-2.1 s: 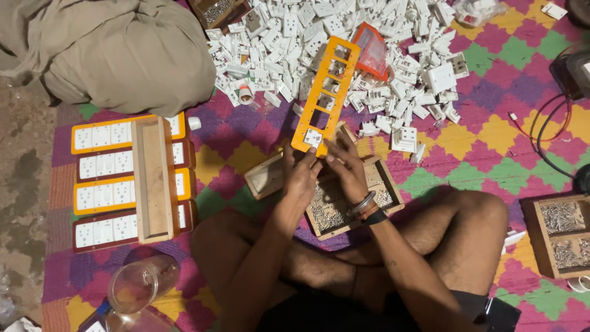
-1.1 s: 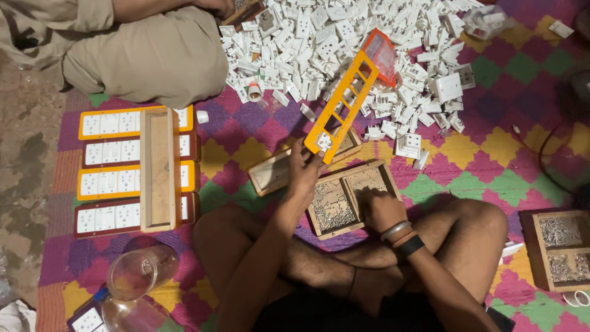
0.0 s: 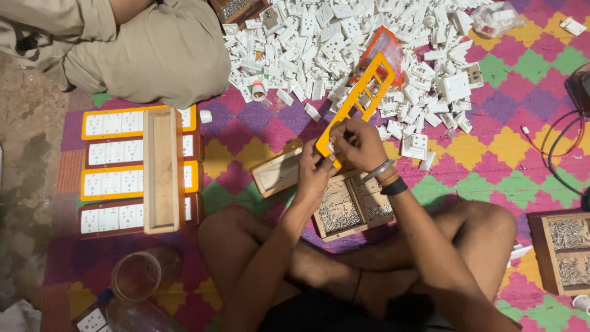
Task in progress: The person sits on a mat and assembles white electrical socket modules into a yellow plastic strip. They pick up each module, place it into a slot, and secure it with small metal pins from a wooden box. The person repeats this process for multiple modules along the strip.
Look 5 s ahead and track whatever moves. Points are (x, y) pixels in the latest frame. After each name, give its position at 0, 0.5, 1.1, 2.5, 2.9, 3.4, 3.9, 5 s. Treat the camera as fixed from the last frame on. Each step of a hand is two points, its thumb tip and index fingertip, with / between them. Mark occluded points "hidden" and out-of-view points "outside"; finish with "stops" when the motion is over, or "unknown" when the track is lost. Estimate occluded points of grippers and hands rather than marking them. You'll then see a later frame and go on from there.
yellow plastic strip with slots: (356, 109) (356, 110) (363, 102) (385, 107) (380, 120) (317, 96) (348, 113) (367, 121)
white switch module: hidden hidden hidden hidden hidden (359, 105) (367, 139) (330, 146)
left hand: (333, 157)/(325, 141) (334, 160)/(326, 141) (338, 157)/(331, 136) (328, 153)/(337, 135) (332, 161)/(313, 123) (294, 142)/(268, 120) (314, 148)/(297, 124) (324, 163)/(314, 128)
right hand: (336, 139)/(336, 134) (334, 141)/(339, 138) (346, 130)/(350, 128) (377, 113)/(366, 116) (360, 141)/(352, 140) (358, 108)/(359, 100) (372, 138)/(374, 127) (334, 146)/(335, 138)

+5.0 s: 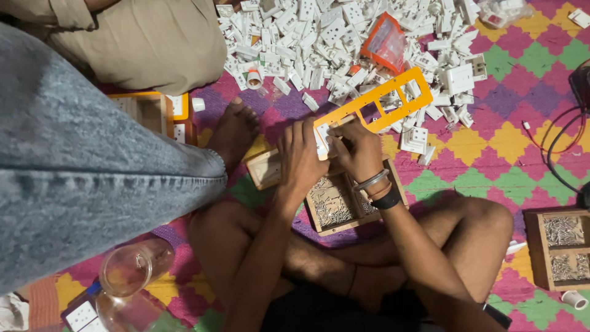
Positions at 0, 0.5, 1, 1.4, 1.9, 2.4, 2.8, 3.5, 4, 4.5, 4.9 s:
yellow plastic strip with slots: (367, 113) (320, 84) (344, 106) (365, 124) (365, 123) (366, 120) (367, 113) (366, 120) stops
white switch module: (327, 138) (289, 121) (309, 129) (326, 141) (328, 139) (327, 139) (323, 132) (325, 136) stops
white switch module: hidden hidden (375, 128) (338, 134) (340, 139) (337, 134) (333, 128) (335, 131) stops
left hand: (321, 155)/(312, 119) (294, 132)/(270, 107) (309, 143)/(291, 114) (325, 161)/(313, 124) (328, 155)/(314, 124) (326, 152)/(313, 121) (322, 147)/(310, 115) (322, 151)/(313, 117) stops
right hand: (332, 138)/(333, 130) (355, 92)/(358, 86) (368, 132)/(375, 122) (349, 142)/(342, 130) (341, 153)/(345, 134) (347, 136)/(349, 134) (350, 155)/(350, 150) (338, 206)/(335, 202) (352, 149)/(348, 146) (346, 139)/(346, 137) (342, 139)/(348, 142)

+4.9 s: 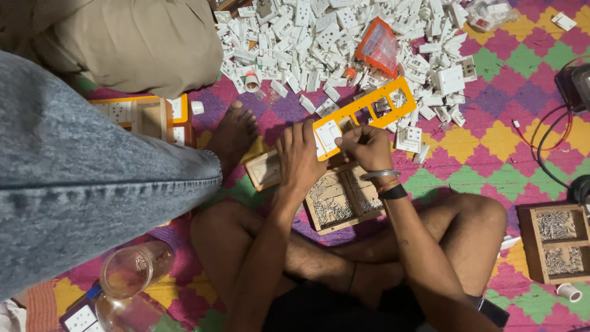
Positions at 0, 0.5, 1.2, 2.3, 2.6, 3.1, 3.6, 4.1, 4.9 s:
right hand: (338, 139)/(344, 142) (341, 136)/(342, 142) (346, 141)/(342, 144) (334, 200)/(336, 198) (349, 133)/(348, 135) (342, 127)/(343, 123) (332, 131)/(337, 125) (335, 121)/(334, 116) (340, 128)/(335, 122)

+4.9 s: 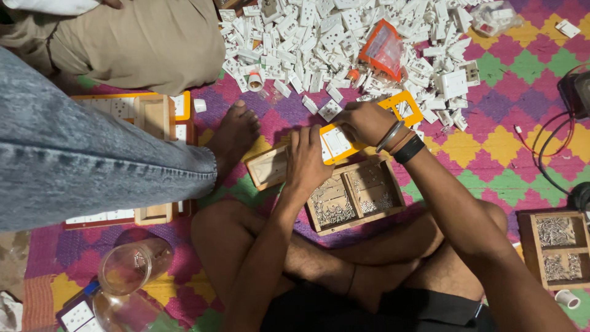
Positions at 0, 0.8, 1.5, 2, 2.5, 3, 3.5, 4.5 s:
right hand: (342, 129)/(337, 123) (346, 130)/(345, 133) (345, 126)/(351, 119) (326, 212)/(316, 202) (331, 212)/(335, 208) (353, 158)/(350, 150) (336, 131)/(333, 127) (334, 129)/(342, 125)

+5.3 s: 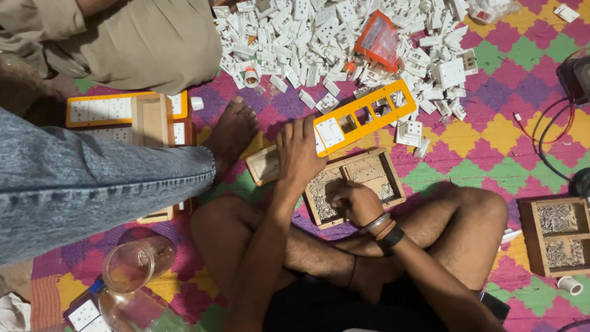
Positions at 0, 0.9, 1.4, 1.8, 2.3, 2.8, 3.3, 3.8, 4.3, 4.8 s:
yellow plastic strip with slots: (360, 120) (360, 121) (356, 114) (361, 112) (357, 116) (363, 113) (361, 116) (372, 111) (351, 91) (357, 97)
white switch module: (325, 135) (330, 134) (324, 132) (326, 131) (325, 133) (327, 136) (328, 135) (344, 141) (329, 133) (333, 138)
white switch module: (335, 130) (339, 129) (332, 126) (335, 127) (333, 129) (336, 131) (337, 131) (349, 132) (335, 123) (339, 129)
left hand: (322, 155)/(311, 119) (330, 157)/(314, 120) (330, 154)/(308, 120) (326, 152)/(309, 121) (332, 159)/(309, 123) (327, 155)/(309, 125) (331, 156)/(312, 123) (354, 169)/(356, 129) (304, 138)/(330, 125) (308, 142)/(328, 136)
right hand: (335, 203)/(334, 198) (340, 142)/(346, 146) (337, 138)/(343, 141) (334, 139)/(344, 138) (337, 142)/(339, 142) (334, 143)/(341, 138) (338, 142)/(346, 141) (368, 117)/(366, 115) (370, 157)/(372, 157) (358, 195)/(357, 190)

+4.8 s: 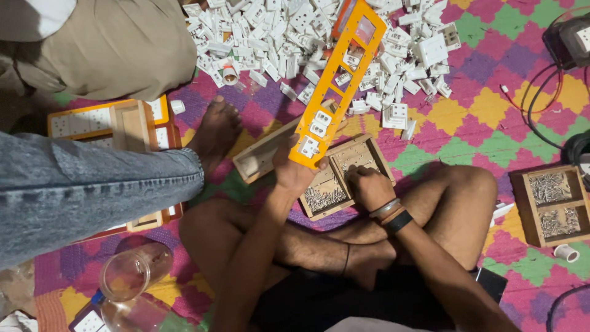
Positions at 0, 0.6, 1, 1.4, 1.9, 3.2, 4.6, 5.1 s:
yellow plastic strip with slots: (337, 85) (341, 90) (342, 92) (342, 90) (323, 92) (330, 92) (340, 98) (345, 99)
white switch module: (318, 129) (323, 130) (324, 131) (325, 131) (312, 124) (319, 124) (326, 131) (330, 133)
white switch module: (323, 119) (328, 120) (329, 121) (329, 121) (315, 115) (321, 114) (329, 122) (334, 124)
left hand: (293, 136)/(313, 127) (300, 135)/(320, 128) (302, 136)/(323, 131) (303, 136)/(323, 131) (285, 127)/(309, 118) (300, 130)/(318, 126) (314, 134)/(328, 127) (319, 134)/(331, 128)
right hand: (351, 183)/(350, 178) (354, 181)/(355, 177) (353, 129)/(351, 131) (342, 125)/(343, 127) (335, 140)/(333, 117) (354, 176)/(354, 173) (331, 113)/(333, 110) (336, 110)/(342, 106)

